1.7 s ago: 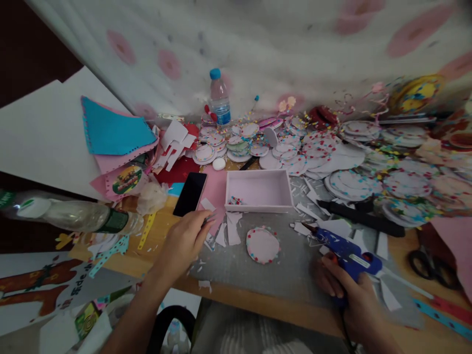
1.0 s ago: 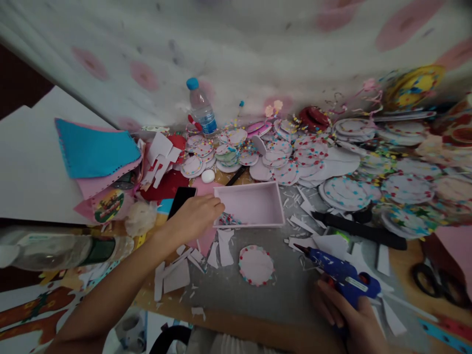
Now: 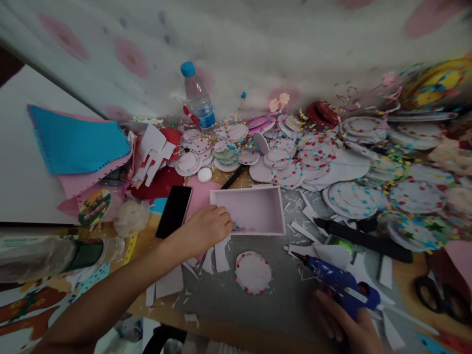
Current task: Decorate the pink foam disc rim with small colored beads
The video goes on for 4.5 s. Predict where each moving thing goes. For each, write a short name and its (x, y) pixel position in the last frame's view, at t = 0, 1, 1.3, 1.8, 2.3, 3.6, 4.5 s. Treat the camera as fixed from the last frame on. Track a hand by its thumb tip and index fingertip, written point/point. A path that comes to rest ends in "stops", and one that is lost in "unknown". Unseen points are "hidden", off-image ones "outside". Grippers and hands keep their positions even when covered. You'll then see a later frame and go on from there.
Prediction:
blue hot glue gun: (341, 281) (337, 279) (336, 277) (336, 277) (336, 278) (337, 283) (298, 323)
teal tweezers: (235, 225) (228, 224) (233, 224) (233, 225) (231, 223) (211, 230) (209, 353)
left hand: (227, 224)/(225, 230) (223, 224)/(223, 225) (230, 226)/(227, 227) (229, 226)/(226, 226) (227, 222)/(227, 222) (217, 230)/(219, 232) (213, 350)/(218, 352)
right hand: (321, 291)/(327, 312) (320, 291)/(338, 325) (319, 290)/(331, 316) (318, 288)/(331, 317) (318, 289)/(329, 314) (321, 295)/(333, 317) (255, 341)/(259, 322)

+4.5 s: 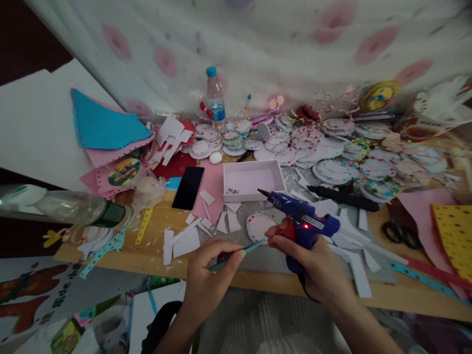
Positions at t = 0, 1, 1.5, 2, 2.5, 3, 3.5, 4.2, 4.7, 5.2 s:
blue hot glue gun: (303, 217) (307, 222) (319, 225) (314, 234) (327, 222) (311, 237) (300, 234) stops
teal tweezers: (237, 255) (240, 260) (236, 250) (242, 240) (240, 235) (246, 246) stops
left hand: (241, 252)/(245, 253) (247, 255)/(250, 257) (238, 246)/(239, 253) (243, 237)/(245, 239) (242, 227)/(241, 233) (248, 243)/(247, 250) (247, 245)/(246, 249) stops
right hand: (273, 235)/(274, 233) (273, 239)/(279, 234) (292, 236)/(293, 239) (305, 241)/(295, 235) (312, 235)/(308, 235) (299, 257)/(299, 258) (295, 256)/(299, 265) (295, 256)/(298, 265) stops

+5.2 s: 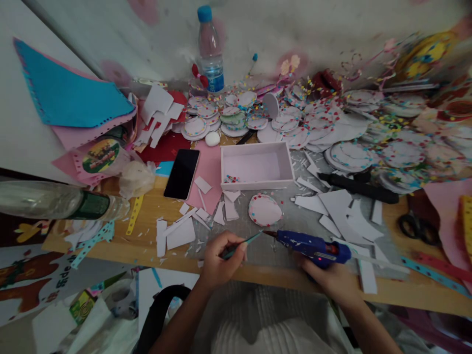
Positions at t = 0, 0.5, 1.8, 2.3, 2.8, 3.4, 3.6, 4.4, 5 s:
blue hot glue gun: (314, 248) (315, 249) (316, 246) (440, 251) (398, 247) stops
teal tweezers: (243, 244) (243, 244) (240, 244) (241, 240) (250, 257) (275, 261) (278, 259) (306, 212) (302, 208)
left hand: (244, 244)/(244, 248) (244, 244)/(245, 248) (242, 243)/(242, 246) (242, 243)/(240, 246) (249, 251)/(250, 251) (276, 266)/(275, 259) (281, 266)/(281, 264) (268, 229)/(272, 233) (262, 221)/(264, 232)
right hand: (297, 255)/(300, 262) (297, 254)/(299, 262) (298, 250)/(302, 259) (408, 258)/(425, 262) unknown

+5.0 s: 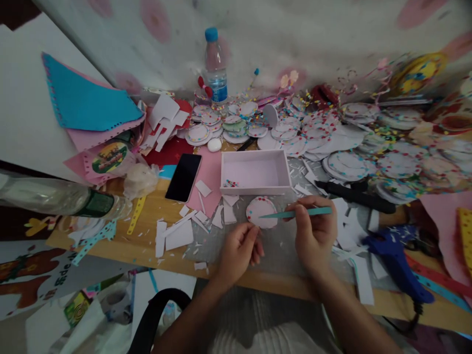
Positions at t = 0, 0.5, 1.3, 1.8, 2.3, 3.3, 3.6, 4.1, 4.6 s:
teal tweezers: (296, 213) (286, 217) stops
right hand: (298, 206)/(301, 205) (282, 212)/(287, 211) (281, 214)/(282, 211) (280, 214)/(280, 213) (285, 215)/(287, 212) (282, 215)/(283, 212) stops

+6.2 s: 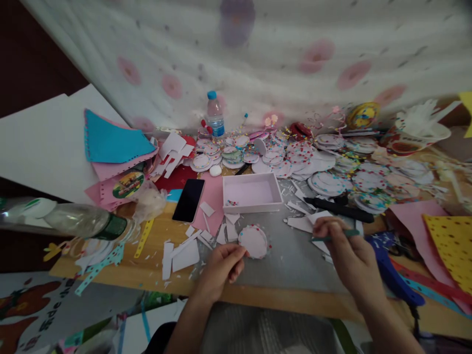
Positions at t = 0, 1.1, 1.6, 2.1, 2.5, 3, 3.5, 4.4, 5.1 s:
teal tweezers: (334, 236) (282, 237) (281, 242) (295, 237) (332, 241) (335, 233) (268, 197) (269, 205) (271, 204)
left hand: (247, 246)/(247, 258) (250, 241)/(250, 253) (248, 239)/(248, 250) (250, 242)/(251, 252) (230, 235)/(236, 244) (232, 216)/(235, 211) (234, 221)/(238, 220) stops
right hand: (331, 225)/(319, 236) (271, 240)/(274, 248) (270, 243)/(275, 252) (277, 234)/(280, 242) (330, 217)/(307, 227) (311, 232)/(310, 231) (255, 201)/(260, 197) (261, 208)/(261, 206) (260, 207)/(262, 203)

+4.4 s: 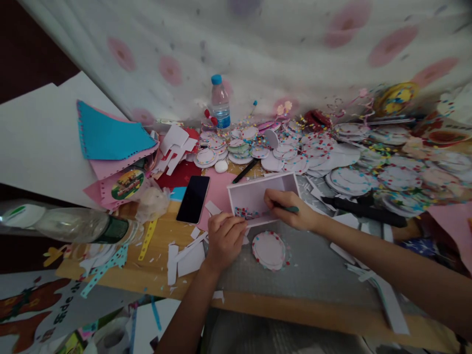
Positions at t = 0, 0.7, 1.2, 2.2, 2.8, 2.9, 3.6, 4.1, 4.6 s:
teal tweezers: (285, 207) (287, 207) (293, 195) (322, 288) (340, 311) (343, 315) (318, 281) (331, 256) (343, 231)
pink foam disc with beaded rim: (269, 251) (269, 251) (269, 251) (269, 251) (269, 251) (269, 251) (269, 251) (277, 248) (277, 244)
left hand: (245, 224)/(249, 225) (245, 225)/(249, 226) (244, 221)/(247, 221) (271, 273)/(276, 270) (271, 275)/(278, 281) (272, 277)/(277, 284) (263, 265)/(267, 267) (295, 282)/(303, 290) (267, 266)/(272, 272)
right hand: (275, 211)/(275, 210) (274, 209)/(276, 206) (277, 194)/(288, 190) (304, 275)/(324, 278) unknown

